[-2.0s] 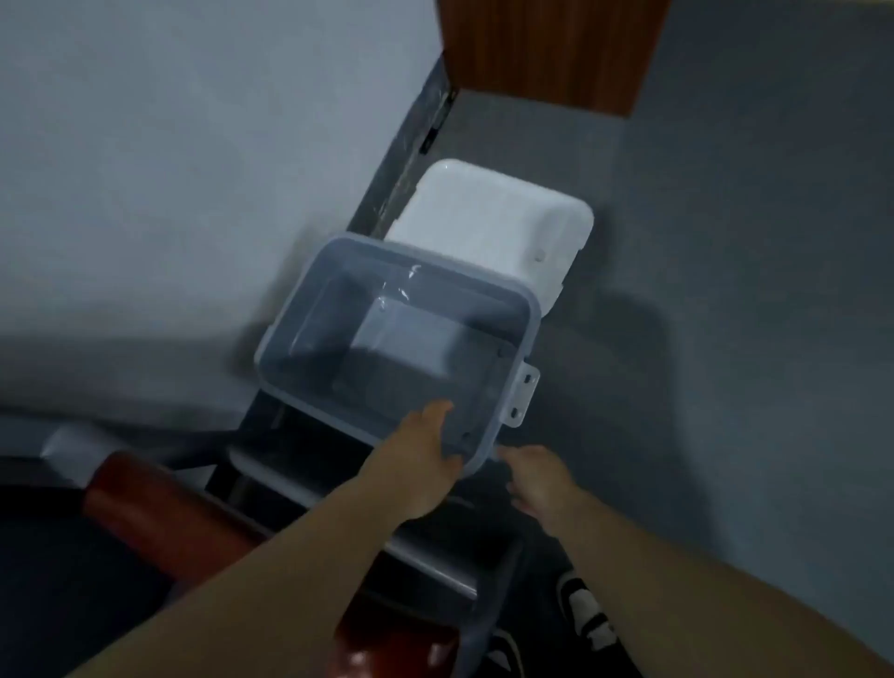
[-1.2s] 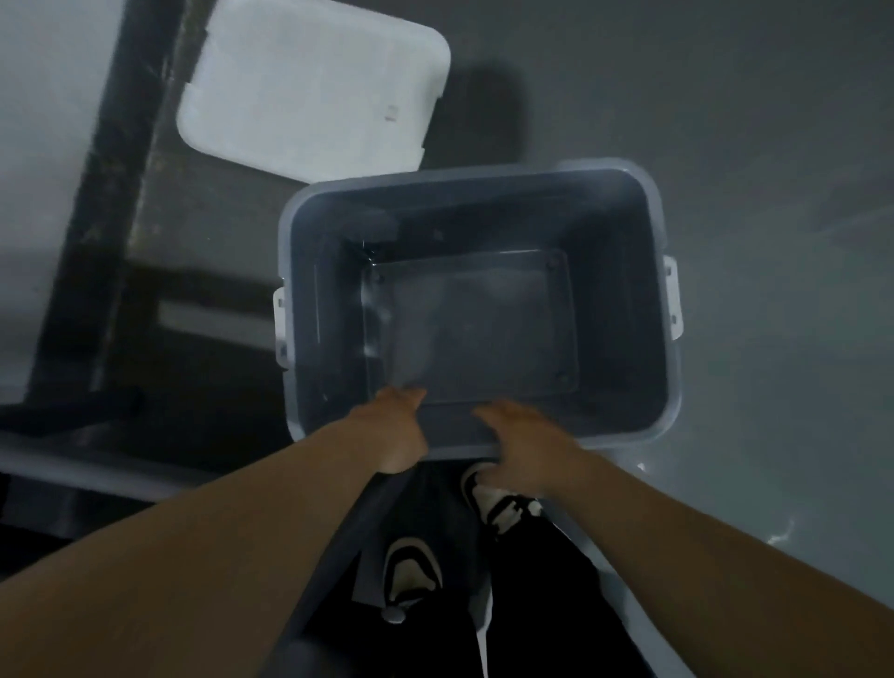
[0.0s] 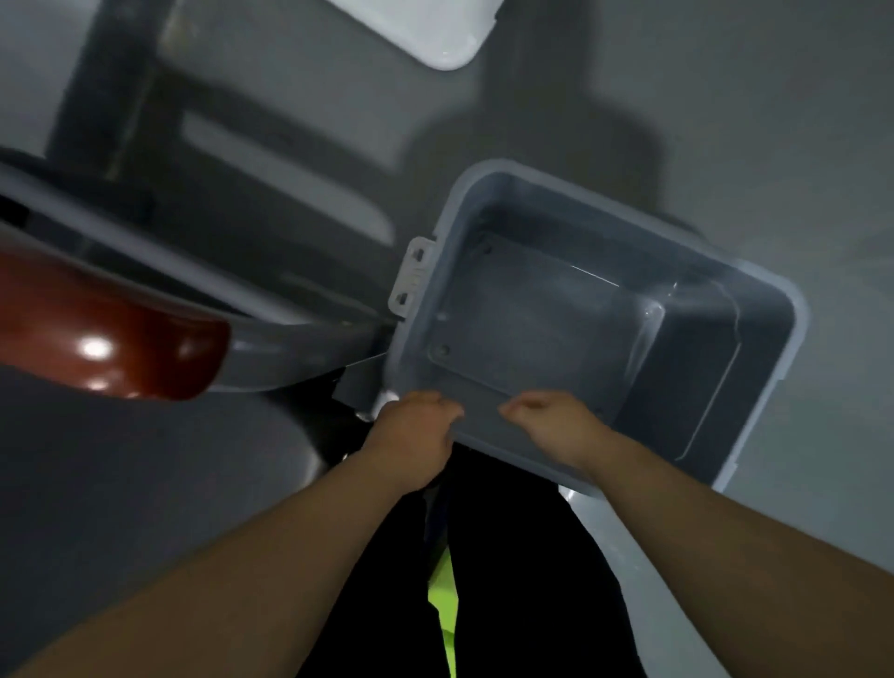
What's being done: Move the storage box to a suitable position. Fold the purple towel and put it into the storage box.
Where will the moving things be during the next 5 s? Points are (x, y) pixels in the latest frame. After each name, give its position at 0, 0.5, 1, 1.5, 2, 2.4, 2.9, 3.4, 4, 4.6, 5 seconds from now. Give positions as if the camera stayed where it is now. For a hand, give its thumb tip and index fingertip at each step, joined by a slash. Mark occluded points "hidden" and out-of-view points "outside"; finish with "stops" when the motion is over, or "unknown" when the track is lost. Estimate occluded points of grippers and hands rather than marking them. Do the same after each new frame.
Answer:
gray plastic storage box: (587, 333) (107, 641) hidden hidden hidden hidden hidden hidden hidden hidden hidden
purple towel: hidden outside outside outside outside (19, 521) outside outside outside (88, 573) (93, 546)
left hand: (446, 435)/(460, 416) outside outside outside outside outside outside outside outside outside outside
right hand: (502, 407)/(501, 410) outside outside outside outside outside outside outside outside (36, 512)/(62, 505) (25, 476)/(56, 477)

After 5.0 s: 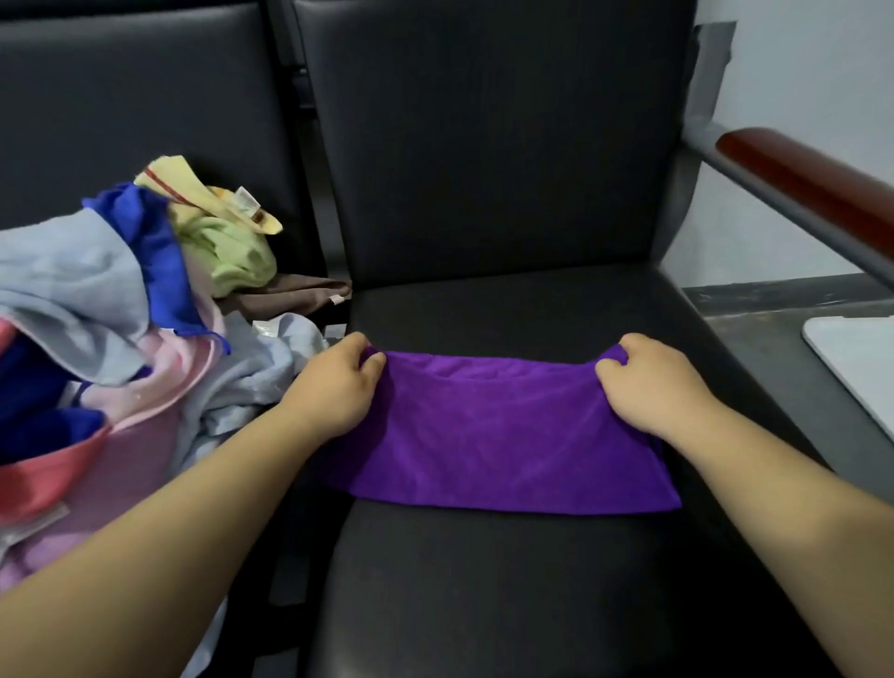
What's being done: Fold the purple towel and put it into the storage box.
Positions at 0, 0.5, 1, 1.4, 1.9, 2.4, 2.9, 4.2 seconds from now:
purple towel: (496, 433) (507, 415) (511, 414) (505, 416) (509, 419) (500, 428) (494, 419) (553, 321)
left hand: (379, 348)/(364, 370) (373, 340)/(361, 363) (385, 372)/(384, 363) (457, 406)/(429, 365) (470, 431)/(448, 390) (450, 401)/(426, 368) (427, 345)/(409, 338) (508, 262)/(520, 258)
right hand: (609, 358)/(622, 377) (633, 352)/(638, 360) (615, 368)/(646, 323) (553, 396)/(585, 353) (549, 407)/(553, 369) (541, 403)/(563, 433) (531, 356)/(538, 359) (573, 348)/(528, 329)

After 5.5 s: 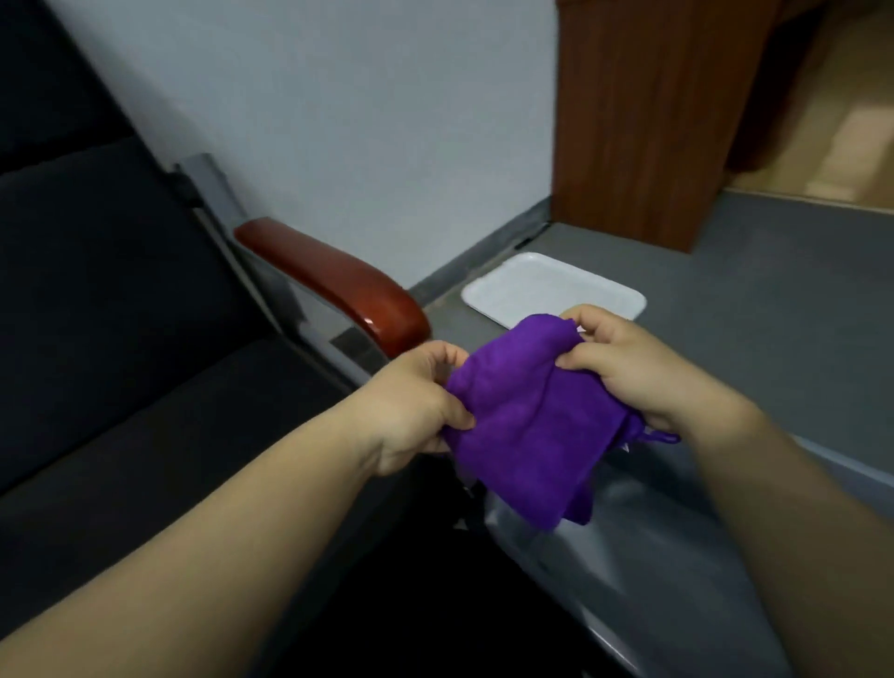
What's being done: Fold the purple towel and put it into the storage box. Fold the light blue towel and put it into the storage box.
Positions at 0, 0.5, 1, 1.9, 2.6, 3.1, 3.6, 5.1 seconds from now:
purple towel: (538, 419) (600, 519) (602, 546) hidden hidden hidden hidden hidden
light blue towel: outside outside outside outside outside outside outside (212, 509)
left hand: (466, 430)/(479, 381) (547, 493)/(545, 460) (501, 462)/(493, 425) outside outside outside outside (8, 646)/outside
right hand: (560, 370)/(545, 350) (602, 489)/(599, 474) (521, 429)/(524, 411) outside outside outside outside (187, 516)/(167, 496)

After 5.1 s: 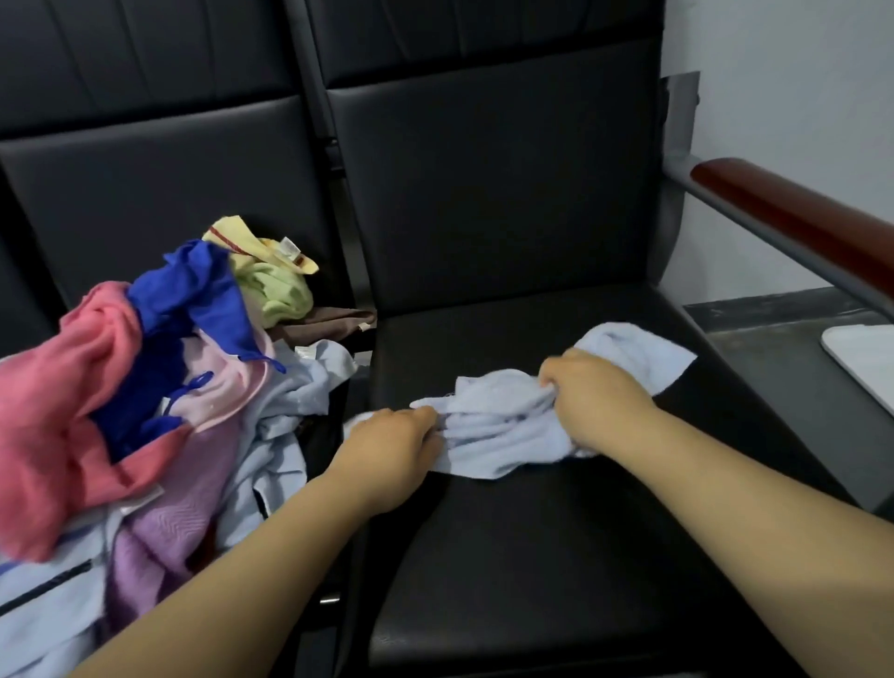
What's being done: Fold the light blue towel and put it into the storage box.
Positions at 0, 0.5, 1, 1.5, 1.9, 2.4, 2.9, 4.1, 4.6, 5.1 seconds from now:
light blue towel: (524, 408) (478, 387) (485, 375) (495, 391) (474, 397) (461, 379) (443, 415) (445, 414) (451, 410) (440, 413)
left hand: (440, 429)/(424, 437) (374, 390)/(374, 394) (436, 440)/(425, 438) (438, 435)/(428, 416) (403, 374)/(407, 391) (406, 408)/(409, 402) (420, 347)/(426, 357) (390, 357)/(380, 355) (416, 412)/(404, 396) (409, 430)/(404, 404)
right hand: (566, 415)/(551, 387) (515, 410)/(514, 424) (510, 407)/(522, 424) (529, 393)/(526, 408) (497, 413)/(487, 393) (499, 324)/(459, 341) (440, 390)/(440, 413) (483, 433)/(503, 419) (502, 387)/(498, 391) (525, 368)/(538, 377)

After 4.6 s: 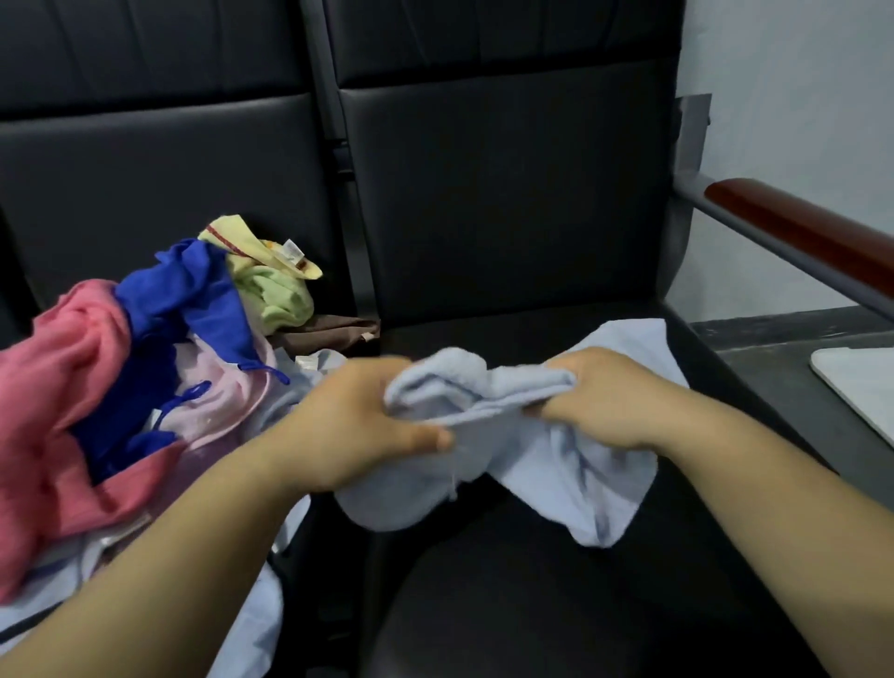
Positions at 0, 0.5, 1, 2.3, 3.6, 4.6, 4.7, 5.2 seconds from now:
light blue towel: (503, 433) (484, 437) (484, 418) (569, 310) (523, 484) (518, 482) (519, 485) (515, 491)
left hand: (444, 432)/(429, 414) (434, 451)/(426, 423) (424, 451)/(417, 433) (410, 196)/(398, 194) (433, 478)/(423, 492) (405, 379)/(398, 389) (392, 386)/(387, 387) (376, 373)/(372, 384)
right hand: (531, 405)/(526, 410) (554, 386)/(568, 395) (525, 389)/(503, 380) (649, 197)/(676, 195) (599, 483)/(615, 483) (609, 382)/(605, 386) (617, 382)/(609, 380) (620, 381)/(616, 376)

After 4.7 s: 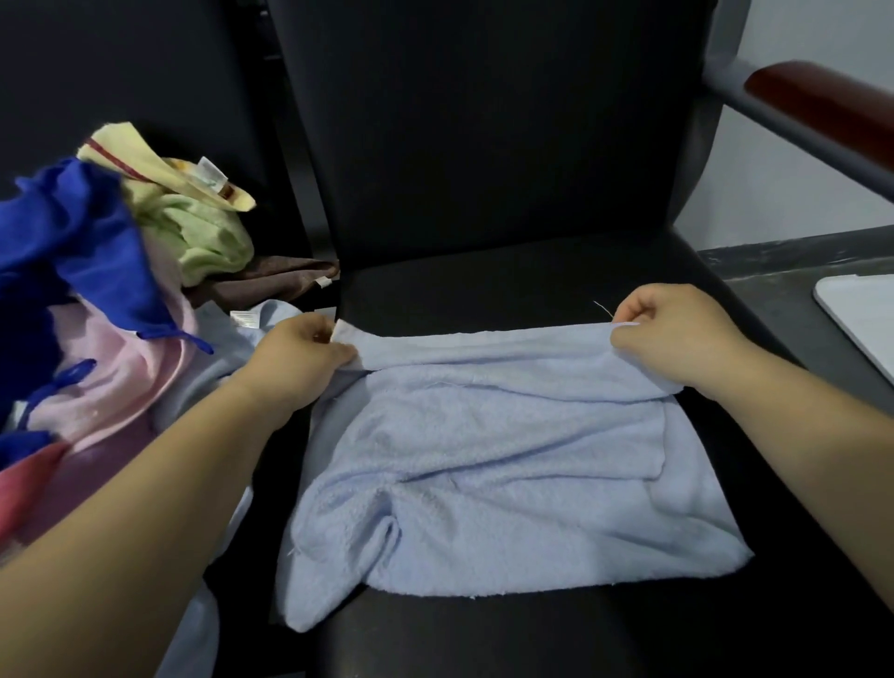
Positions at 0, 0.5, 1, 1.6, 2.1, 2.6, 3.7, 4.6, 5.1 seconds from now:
light blue towel: (503, 459) (499, 464) (499, 464) (503, 431) (498, 48) (545, 372) (522, 390) (515, 393) (513, 365)
left hand: (351, 345)/(346, 347) (330, 330)/(326, 344) (341, 341)/(335, 341) (326, 303)/(339, 317) outside (334, 378)/(329, 374) (341, 326)/(343, 345) (506, 403)/(472, 364) (451, 351)/(434, 322)
right hand: (621, 335)/(613, 333) (624, 333)/(620, 327) (629, 328)/(625, 325) (669, 296)/(660, 301) outside (729, 333)/(750, 330) (672, 291)/(665, 309) (620, 344)/(615, 339) (610, 403)/(599, 419)

